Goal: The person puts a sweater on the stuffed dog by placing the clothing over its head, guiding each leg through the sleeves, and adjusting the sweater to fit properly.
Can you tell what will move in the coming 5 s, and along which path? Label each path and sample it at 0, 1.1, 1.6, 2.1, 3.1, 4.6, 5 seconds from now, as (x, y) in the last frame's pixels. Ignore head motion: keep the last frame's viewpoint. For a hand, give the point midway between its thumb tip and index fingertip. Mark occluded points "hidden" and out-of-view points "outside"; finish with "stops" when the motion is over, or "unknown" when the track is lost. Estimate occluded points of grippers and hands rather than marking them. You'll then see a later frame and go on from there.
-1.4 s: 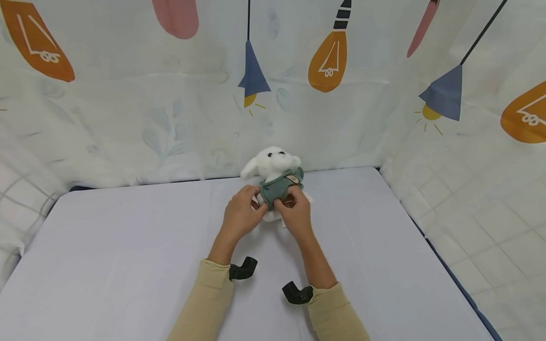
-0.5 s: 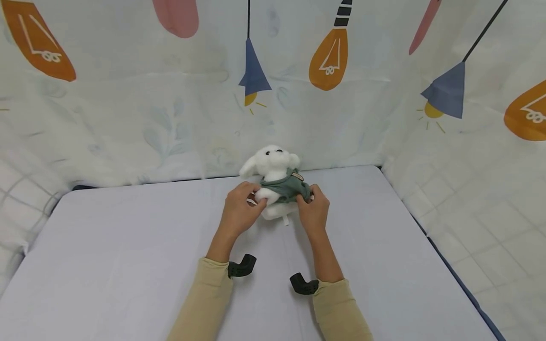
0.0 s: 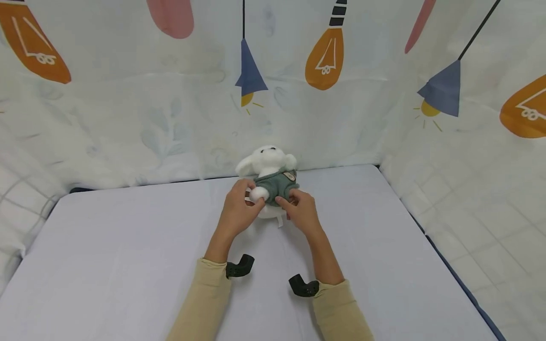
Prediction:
small green sweater: (277, 186) (268, 185) stops
right hand: (272, 204) (265, 205) (277, 188) (273, 188) (271, 190) (267, 194) (266, 193)

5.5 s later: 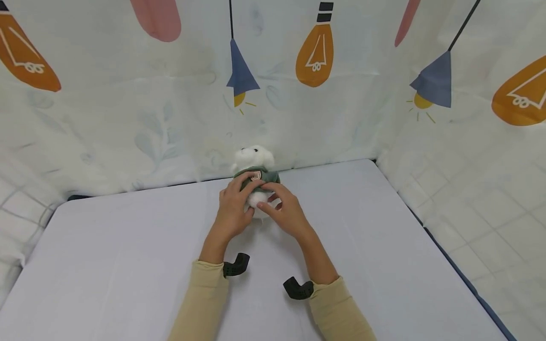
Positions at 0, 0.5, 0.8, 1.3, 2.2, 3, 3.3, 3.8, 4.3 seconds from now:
white stuffed dog: (255, 176) (253, 179) (257, 178) (264, 181) (270, 209) (269, 209) (268, 207) (270, 203) (270, 203)
small green sweater: (264, 177) (261, 180) (263, 183) (266, 187) (266, 196) stops
left hand: (249, 194) (244, 197) (248, 201) (256, 204) (259, 207) (258, 200) (255, 203) (254, 207) (257, 211)
right hand: (251, 196) (269, 187) (266, 191) (265, 196) (263, 201) (268, 195) (262, 200) (269, 194) (268, 195)

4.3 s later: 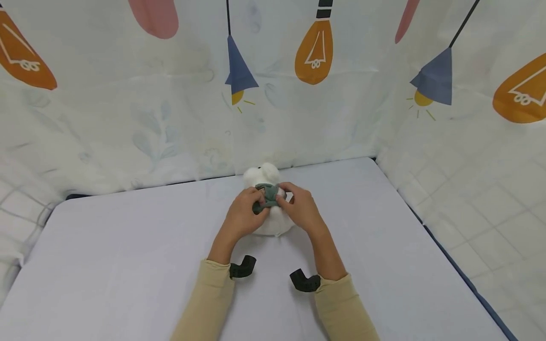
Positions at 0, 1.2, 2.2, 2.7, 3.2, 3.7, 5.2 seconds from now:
white stuffed dog: (270, 202) (277, 202) (281, 202) (278, 202) stops
left hand: (256, 210) (249, 215) (267, 205) (254, 201) (257, 205) (256, 204) (258, 211)
right hand: (267, 193) (274, 198) (275, 188) (278, 193) (278, 196) (274, 200) (267, 203)

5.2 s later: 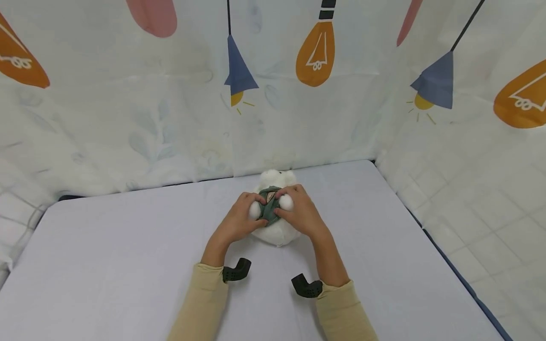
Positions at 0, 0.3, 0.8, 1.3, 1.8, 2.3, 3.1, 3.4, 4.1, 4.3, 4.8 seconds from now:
white stuffed dog: (275, 208) (274, 207) (271, 203) (272, 204) (273, 199) (281, 195) (272, 182) stops
small green sweater: (270, 207) (268, 205) (258, 206) (271, 196) (271, 196) (278, 194) (269, 191) stops
left hand: (257, 214) (254, 212) (241, 202) (251, 198) (243, 196) (245, 197) (259, 205) (254, 208) (257, 211) (257, 215) (256, 210)
right hand: (267, 206) (268, 196) (274, 198) (269, 199) (269, 197) (273, 193) (273, 193) (266, 204) (264, 210) (264, 217) (265, 211)

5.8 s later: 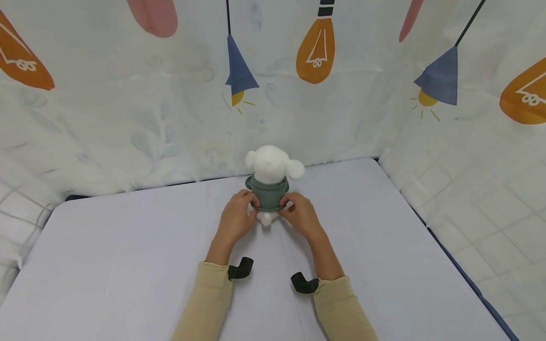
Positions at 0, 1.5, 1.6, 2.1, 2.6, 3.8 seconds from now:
small green sweater: (268, 194) (268, 193) (268, 192) (268, 194) (282, 196) (276, 191)
left hand: (248, 211) (247, 199) (248, 197) (250, 197) (276, 213) (254, 204)
right hand: (271, 211) (271, 201) (271, 199) (270, 193) (285, 191) (278, 182)

